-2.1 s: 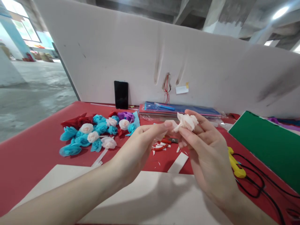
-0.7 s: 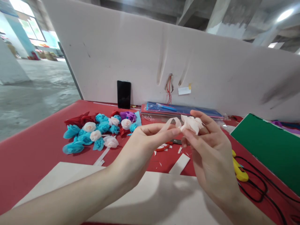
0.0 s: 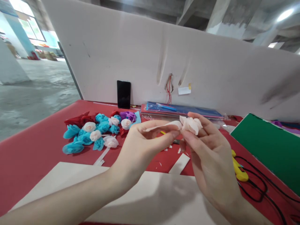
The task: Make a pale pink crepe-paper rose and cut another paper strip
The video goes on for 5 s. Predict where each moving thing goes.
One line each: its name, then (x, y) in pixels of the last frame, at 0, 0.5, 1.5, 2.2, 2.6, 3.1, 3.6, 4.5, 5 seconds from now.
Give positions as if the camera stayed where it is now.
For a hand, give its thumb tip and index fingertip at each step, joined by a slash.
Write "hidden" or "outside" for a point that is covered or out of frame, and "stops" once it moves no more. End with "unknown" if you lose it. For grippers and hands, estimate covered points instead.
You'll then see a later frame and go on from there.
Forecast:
pale pink crepe-paper rose with loose strip end: (190, 125) (189, 128) (188, 129) (192, 135) (195, 136) (193, 139) (190, 142) (186, 153) (189, 143)
left hand: (181, 132)/(186, 131) (181, 142)/(190, 139) (180, 124)/(180, 122) (177, 120)/(192, 127) (184, 130)/(187, 130) (184, 132)/(187, 130) (177, 138)/(184, 139) (183, 139)/(184, 147) (186, 146)/(192, 136)
right hand: (182, 127)/(190, 115) (187, 128)/(187, 125) (179, 138)/(195, 112) (189, 132)/(186, 134) (189, 135)/(188, 136) (187, 135)/(185, 137) (186, 140)/(184, 138) (181, 143)/(187, 152) (182, 135)/(179, 137)

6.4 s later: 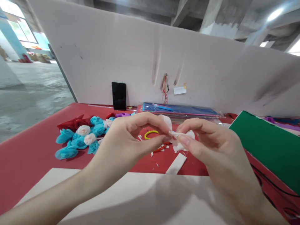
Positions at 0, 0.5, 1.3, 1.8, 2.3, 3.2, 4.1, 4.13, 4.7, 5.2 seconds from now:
pale pink crepe-paper rose with loose strip end: (183, 139) (184, 140) (180, 143) (177, 145) (178, 146) (179, 150) (180, 150) (180, 150) (179, 151) (177, 148)
left hand: (172, 136)/(175, 136) (170, 137)/(170, 135) (170, 140)/(177, 131) (163, 138)/(179, 132) (163, 139)/(180, 130) (165, 137)/(170, 152) (173, 142)/(176, 143) (174, 142)/(174, 140) (174, 139)/(167, 142) (173, 140)/(179, 143)
right hand: (177, 137)/(177, 137) (177, 139)/(178, 139) (173, 142)/(173, 142) (169, 140)/(170, 141) (170, 138)/(176, 142) (171, 140)/(180, 145) (177, 142)/(181, 147) (177, 142)/(182, 147) (181, 144)/(185, 150) (178, 144)/(183, 148)

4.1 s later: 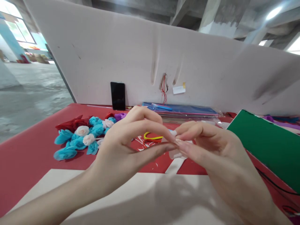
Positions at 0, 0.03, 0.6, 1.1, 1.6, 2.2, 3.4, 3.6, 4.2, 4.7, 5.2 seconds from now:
pale pink crepe-paper rose with loose strip end: (178, 150) (178, 150) (178, 151) (176, 148) (180, 139) (177, 145) (182, 137) (182, 135) (182, 132) (182, 132) (179, 135)
left hand: (172, 142)/(174, 143) (173, 142)/(172, 139) (172, 139)/(166, 141) (172, 140)/(177, 143) (175, 138)/(175, 136) (169, 138)/(173, 139) (171, 129)/(170, 127) (169, 126)/(170, 125) stops
right hand: (175, 141)/(180, 146) (176, 142)/(180, 147) (180, 144)/(183, 149) (176, 143)/(181, 148) (177, 141)/(179, 144) (173, 142)/(171, 140) (186, 143)/(182, 132) (183, 148)/(186, 126) (197, 140)/(202, 134) (194, 137)/(196, 136) (189, 140)/(192, 142)

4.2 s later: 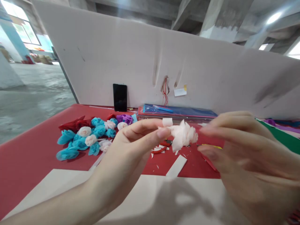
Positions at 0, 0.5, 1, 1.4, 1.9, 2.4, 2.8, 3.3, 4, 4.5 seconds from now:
pale pink crepe-paper rose with loose strip end: (184, 135) (184, 135) (181, 138) (181, 140) (178, 136) (181, 146) (179, 145) (181, 142) (180, 140) (182, 135)
left hand: (170, 127)/(169, 128) (172, 127)/(171, 129) (171, 129)/(170, 128) (175, 133)/(168, 136) (169, 128)/(171, 135) (178, 140)/(175, 147) (173, 140)/(171, 145) (176, 140)/(174, 141) (171, 137)/(170, 140) (172, 132)/(172, 137)
right hand: (199, 144)/(204, 137) (195, 141)/(198, 140) (191, 143)/(194, 145) (193, 141)/(195, 147) (171, 149)/(171, 123) (174, 150)/(176, 146) (179, 144)/(175, 142) (182, 140)/(177, 144) (176, 146)/(178, 125) (172, 143)/(176, 134)

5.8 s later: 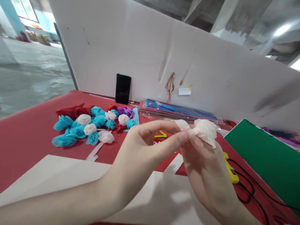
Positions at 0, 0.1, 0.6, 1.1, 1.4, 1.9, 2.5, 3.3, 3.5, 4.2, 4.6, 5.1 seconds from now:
pale pink crepe-paper rose with loose strip end: (204, 132) (203, 133) (202, 138) (202, 137) (203, 137) (203, 131) (206, 134) (190, 131) (191, 132) (196, 136) (200, 135) (199, 131)
left hand: (191, 133)/(194, 139) (190, 133)/(193, 140) (186, 136)/(187, 138) (186, 137)/(191, 135) (184, 139)/(195, 139) (185, 138)/(204, 139) (174, 144)/(199, 153) (177, 143)/(189, 141) (179, 145)/(190, 142) (184, 131)/(185, 123) (187, 136)/(191, 130) (185, 127)/(185, 131)
right hand: (187, 132)/(190, 134) (185, 133)/(188, 137) (181, 142)/(186, 141) (181, 138)/(186, 134) (181, 138)/(186, 133) (191, 140)/(191, 142) (198, 142)/(188, 135) (183, 144)/(183, 145) (186, 143)/(184, 144) (185, 138)/(187, 131) (189, 137)/(190, 135) (185, 133)/(183, 129)

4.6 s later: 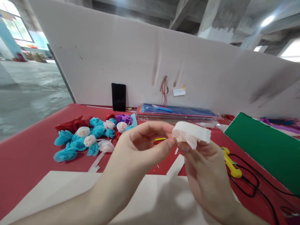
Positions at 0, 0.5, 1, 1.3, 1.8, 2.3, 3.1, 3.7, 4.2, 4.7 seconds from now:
pale pink crepe-paper rose with loose strip end: (187, 136) (186, 132) (188, 132) (191, 133) (196, 135) (190, 135) (190, 135) (187, 134) (186, 134) (183, 135)
left hand: (176, 138)/(178, 133) (174, 130)/(174, 134) (173, 130)/(174, 132) (176, 141)/(183, 144) (183, 146)/(190, 144) (175, 137)/(178, 148) (170, 141)/(181, 149) (170, 143)/(183, 153) (175, 136)/(173, 140) (177, 135)/(179, 138)
right hand: (178, 139)/(178, 137) (174, 135)/(172, 132) (177, 135)/(177, 130) (179, 136)/(176, 130) (182, 139)/(181, 133) (178, 138)/(179, 135) (180, 140)/(179, 133) (181, 139)/(179, 138) (176, 144)/(186, 125) (186, 133)/(181, 135)

